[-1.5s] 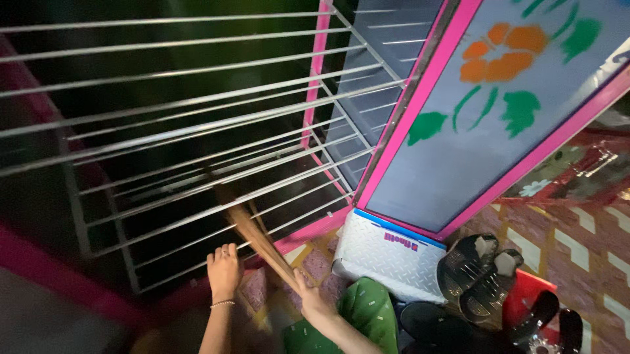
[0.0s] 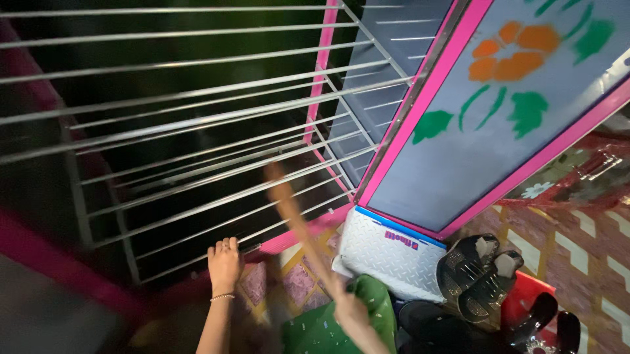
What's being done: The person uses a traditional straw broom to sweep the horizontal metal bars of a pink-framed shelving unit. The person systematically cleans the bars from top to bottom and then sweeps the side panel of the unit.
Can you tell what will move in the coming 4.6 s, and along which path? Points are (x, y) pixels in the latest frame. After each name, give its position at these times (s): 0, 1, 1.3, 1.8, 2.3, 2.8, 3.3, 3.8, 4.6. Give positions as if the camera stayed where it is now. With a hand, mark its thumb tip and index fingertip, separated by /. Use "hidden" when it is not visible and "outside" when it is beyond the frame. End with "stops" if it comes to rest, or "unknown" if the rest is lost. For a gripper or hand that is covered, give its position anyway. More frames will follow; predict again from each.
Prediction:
brown straw hand broom: (310, 251) (283, 220) (234, 239) (299, 201) (241, 226) (301, 197) (223, 242) (323, 205) (339, 203)
left hand: (235, 249)/(234, 244) (236, 251)/(233, 241) (233, 254)/(232, 246) (233, 252)/(231, 244) (238, 253)/(235, 248) (233, 252)/(230, 243) (237, 246)/(232, 241) (232, 251)/(230, 242) (220, 264)/(212, 242)
right hand: (339, 297)/(335, 273) (296, 261)/(295, 234) (266, 279)/(258, 247) (311, 246)/(313, 216) (265, 255)/(264, 242) (313, 243)/(318, 213) (267, 282)/(255, 254) (340, 249)/(343, 228) (354, 256)/(360, 233)

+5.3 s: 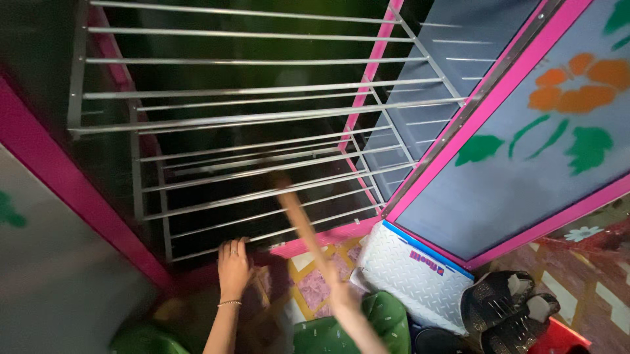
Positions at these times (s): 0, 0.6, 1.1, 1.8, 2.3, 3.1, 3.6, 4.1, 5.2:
brown straw hand broom: (308, 238) (283, 267) (327, 235) (218, 282) (210, 277) (203, 297) (209, 312) (232, 294) (316, 243)
left hand: (249, 257)/(245, 237) (250, 262)/(242, 238) (219, 253)/(208, 240) (176, 282)/(163, 273) (169, 285)/(156, 278) (170, 286)/(157, 281) (162, 289)/(150, 284) (162, 289)/(150, 285) (182, 280)/(172, 271)
right hand: (331, 271)/(334, 265) (314, 318)/(308, 287) (344, 296)/(345, 264) (252, 337)/(252, 292) (237, 322)/(237, 280) (235, 343)/(233, 299) outside/(240, 314) (271, 339)/(266, 302) (335, 296)/(338, 266)

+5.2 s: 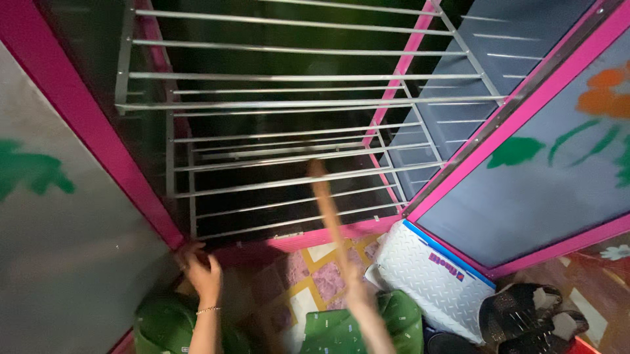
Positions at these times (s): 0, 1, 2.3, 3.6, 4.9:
brown straw hand broom: (336, 234) (381, 209) (274, 233) (346, 225) (312, 255)
left hand: (210, 254)/(201, 244) (266, 240)/(265, 222) (265, 239)/(262, 220) (266, 239)/(265, 218) (281, 238)/(277, 234)
right hand: (350, 287)/(356, 258) (381, 265)/(389, 241) (300, 278)/(297, 248) (359, 266)/(364, 264) (344, 317)/(342, 285)

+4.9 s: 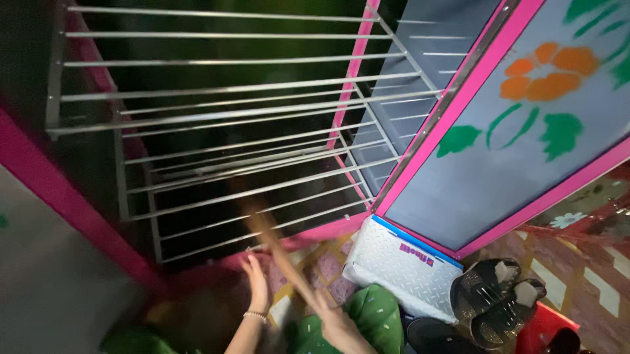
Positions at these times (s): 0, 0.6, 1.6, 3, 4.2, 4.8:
brown straw hand broom: (286, 265) (299, 305) (343, 290) (347, 281) (339, 241) (350, 227)
left hand: (251, 254)/(248, 250) (250, 278)/(263, 288) (313, 255)/(315, 260) (285, 222)/(287, 229) (259, 241)/(255, 233) (263, 251)/(258, 229)
right hand: (326, 322)/(320, 291) (349, 331)/(331, 300) (392, 332)/(367, 295) (403, 334)/(386, 298) (351, 284)/(349, 253) (355, 257)/(359, 235)

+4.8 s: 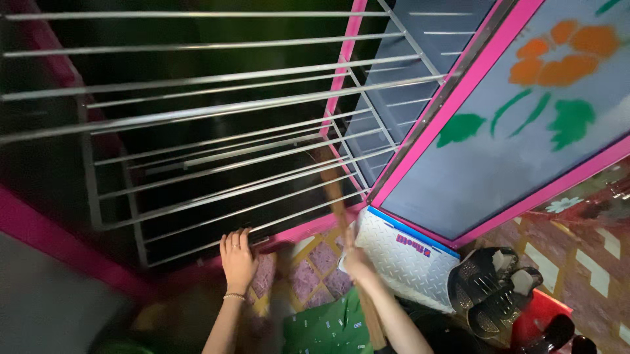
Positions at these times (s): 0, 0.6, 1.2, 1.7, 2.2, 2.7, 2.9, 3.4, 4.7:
brown straw hand broom: (343, 220) (360, 245) (349, 253) (306, 266) (285, 293) (325, 265) (316, 281) (355, 237) (346, 230)
left hand: (254, 249)/(247, 227) (256, 251)/(247, 227) (257, 252)/(249, 227) (221, 243)/(223, 224) (191, 257)/(190, 248) (197, 256)/(197, 247) (197, 257)/(197, 248) (199, 257)/(200, 248) (198, 256)/(201, 252)
right hand: (348, 251)/(352, 229) (367, 301)/(369, 267) (370, 315)/(365, 279) (342, 327)/(329, 291) (321, 341)/(304, 307) (373, 319)/(351, 286) (376, 315)/(345, 291) (378, 283)/(370, 249) (369, 274)/(364, 241)

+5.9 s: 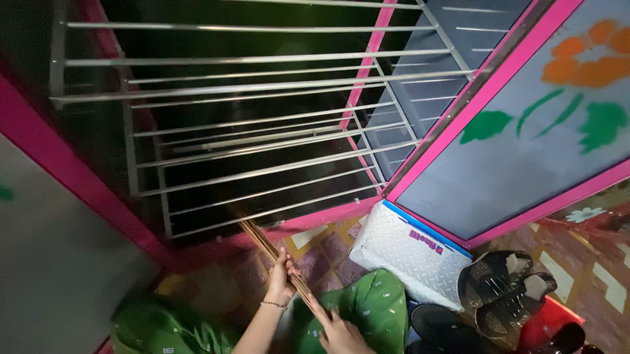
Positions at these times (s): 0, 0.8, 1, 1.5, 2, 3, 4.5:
brown straw hand broom: (292, 277) (303, 270) (307, 258) (319, 232) (358, 216) (251, 279) (291, 281)
left hand: (283, 248)/(287, 257) (282, 236)/(287, 244) (287, 227)/(297, 235) (270, 239)/(270, 234) (232, 236)/(232, 234) (217, 243)/(216, 238) (258, 245)/(272, 251)
right hand: (322, 335)/(314, 293) (329, 306)/(316, 271) (332, 295)/(321, 260) (328, 262)/(325, 240) (361, 256)/(365, 225) (282, 307)/(259, 279) (338, 324)/(310, 300)

